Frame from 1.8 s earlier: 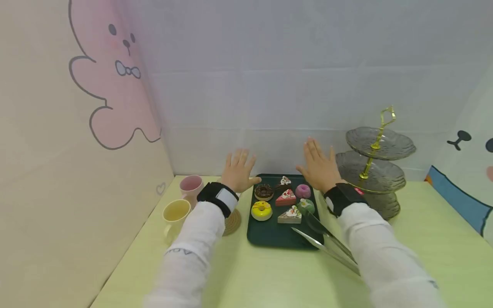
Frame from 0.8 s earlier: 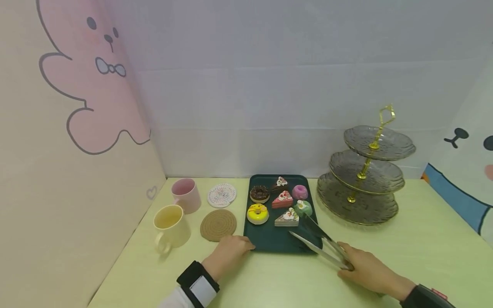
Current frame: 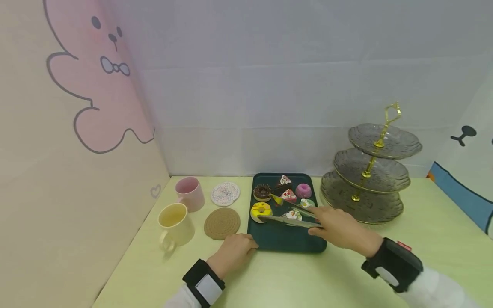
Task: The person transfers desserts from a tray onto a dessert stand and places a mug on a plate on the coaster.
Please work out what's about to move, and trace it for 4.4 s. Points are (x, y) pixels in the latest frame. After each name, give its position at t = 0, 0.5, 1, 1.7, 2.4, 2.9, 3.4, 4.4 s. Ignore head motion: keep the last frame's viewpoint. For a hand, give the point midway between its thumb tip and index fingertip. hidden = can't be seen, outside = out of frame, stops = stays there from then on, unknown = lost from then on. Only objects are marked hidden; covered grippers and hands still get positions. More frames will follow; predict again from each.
metal tongs: (299, 215) (286, 213) (283, 213) (381, 216) (396, 210) (404, 211) (407, 229) (280, 191)
yellow donut: (261, 211) (261, 211) (261, 210) (345, 204) (374, 204) stops
right hand: (309, 222) (293, 219) (293, 220) (395, 227) (411, 221) (420, 219) (424, 238) (289, 199)

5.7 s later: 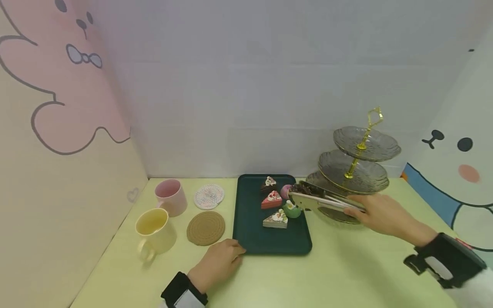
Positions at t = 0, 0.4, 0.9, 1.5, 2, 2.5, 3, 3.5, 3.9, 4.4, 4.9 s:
metal tongs: (331, 199) (356, 208) (356, 208) (358, 208) (359, 211) (309, 219) (303, 219) (303, 223) (308, 216) (369, 181) (411, 183)
chocolate donut: (303, 190) (333, 196) (335, 201) (333, 206) stops
gray cake slice with white topping: (276, 220) (276, 220) (276, 220) (276, 220) (276, 220) (276, 220) (276, 220) (278, 221) (280, 214) (331, 173) (374, 176)
right hand: (343, 204) (369, 220) (368, 222) (368, 216) (370, 218) (326, 223) (315, 222) (317, 224) (324, 218) (389, 185) (440, 191)

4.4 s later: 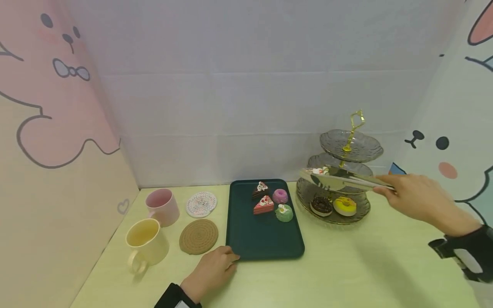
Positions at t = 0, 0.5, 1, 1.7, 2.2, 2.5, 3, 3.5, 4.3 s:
metal tongs: (354, 181) (394, 181) (380, 171) (375, 173) (391, 177) (383, 191) (311, 197) (283, 204) (283, 207)
gray cake slice with white topping: (319, 175) (360, 176) (359, 169) (354, 171) stops
right hand: (373, 184) (421, 188) (397, 183) (393, 186) (420, 196) (412, 214) (330, 208) (297, 208) (295, 214)

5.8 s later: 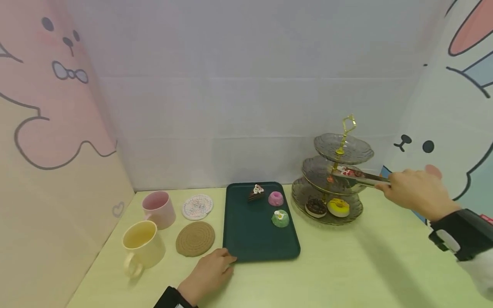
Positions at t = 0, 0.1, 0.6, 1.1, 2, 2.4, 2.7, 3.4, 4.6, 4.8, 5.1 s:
metal tongs: (365, 179) (364, 180) (360, 182) (361, 180) (313, 193) (276, 194) (274, 191) (268, 192) (338, 172) stops
red cake slice: (345, 175) (345, 175) (342, 180) (340, 179) stops
chocolate cake slice: (257, 192) (257, 192) (257, 192) (257, 192) (257, 192) (257, 192) (258, 191) (258, 191) (320, 164) (324, 168) (322, 169)
right hand: (387, 194) (385, 194) (375, 194) (381, 194) (330, 200) (288, 201) (284, 198) (278, 200) (355, 184) (360, 185) (359, 180)

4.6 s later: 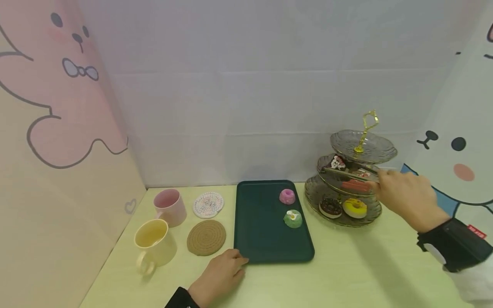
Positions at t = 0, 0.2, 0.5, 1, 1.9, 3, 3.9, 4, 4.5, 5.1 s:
metal tongs: (358, 173) (361, 174) (361, 172) (359, 173) (359, 173) (364, 180) (352, 177) (352, 178) (353, 180) (340, 175)
chocolate cake slice: (338, 164) (343, 168) (340, 170) (337, 169) (336, 171) (338, 173) (334, 171) (334, 171) (334, 171) (327, 167)
right hand: (378, 187) (383, 188) (382, 182) (379, 180) (381, 182) (384, 197) (372, 183) (373, 189) (369, 197) (360, 188)

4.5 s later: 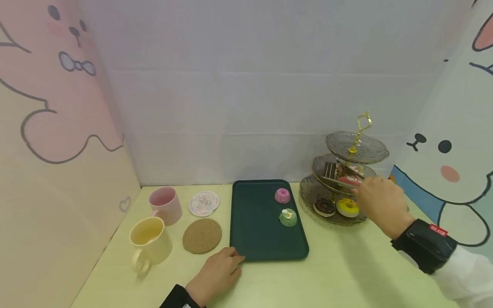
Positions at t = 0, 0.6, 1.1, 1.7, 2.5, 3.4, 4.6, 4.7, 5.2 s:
metal tongs: (348, 180) (336, 175) (331, 174) (334, 170) (340, 173) (333, 173) (323, 177) (325, 176) (344, 173)
chocolate cake slice: (330, 170) (324, 167) (319, 170) (325, 169) (326, 166) (325, 167) (320, 174) (321, 172) (324, 169)
right hand: (364, 196) (355, 188) (357, 176) (357, 175) (352, 196) (346, 189) (342, 182) (344, 182) (367, 189)

